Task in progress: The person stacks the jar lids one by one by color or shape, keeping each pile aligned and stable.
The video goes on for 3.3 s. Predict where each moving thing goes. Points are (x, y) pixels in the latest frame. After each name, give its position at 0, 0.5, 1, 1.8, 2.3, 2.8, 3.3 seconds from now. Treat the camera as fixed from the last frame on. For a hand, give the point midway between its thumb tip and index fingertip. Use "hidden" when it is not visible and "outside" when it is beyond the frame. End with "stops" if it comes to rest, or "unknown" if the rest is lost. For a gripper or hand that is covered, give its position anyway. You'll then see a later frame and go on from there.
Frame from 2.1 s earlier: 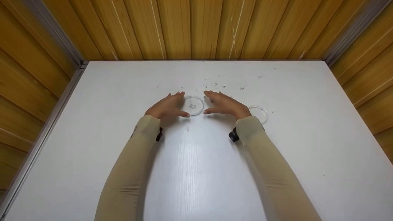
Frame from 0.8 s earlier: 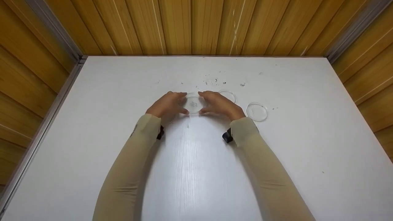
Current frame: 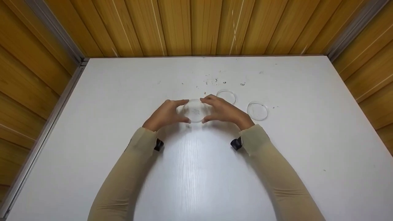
clear round lid with printed mark: (195, 111) (196, 120) (196, 126) (194, 129) stops
left hand: (193, 113) (193, 123) (192, 130) (191, 135) (191, 135) (189, 133) (185, 122)
right hand: (204, 113) (205, 121) (204, 128) (202, 130) (203, 130) (202, 130) (201, 124)

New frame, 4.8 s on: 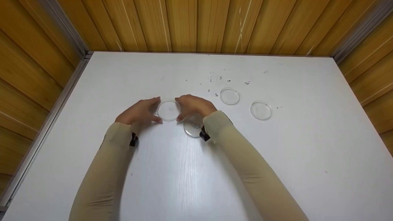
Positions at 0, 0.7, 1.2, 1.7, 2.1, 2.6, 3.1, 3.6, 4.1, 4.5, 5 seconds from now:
large clear round lid: (168, 110) (169, 109) (172, 108) (179, 112) (185, 115) (192, 119) (195, 122) stops
left hand: (165, 112) (166, 112) (168, 111) (175, 114) (181, 117) (187, 122) (190, 125) (192, 126) stops
right hand: (179, 112) (178, 110) (181, 109) (188, 113) (194, 116) (200, 121) (203, 124) stops

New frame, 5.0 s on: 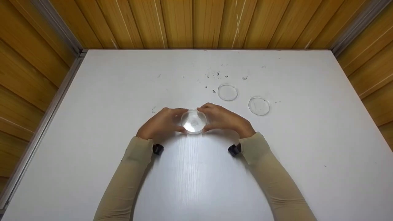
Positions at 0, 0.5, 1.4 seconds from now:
left hand: (192, 125) (192, 124) (191, 115)
right hand: (203, 123) (202, 123) (205, 115)

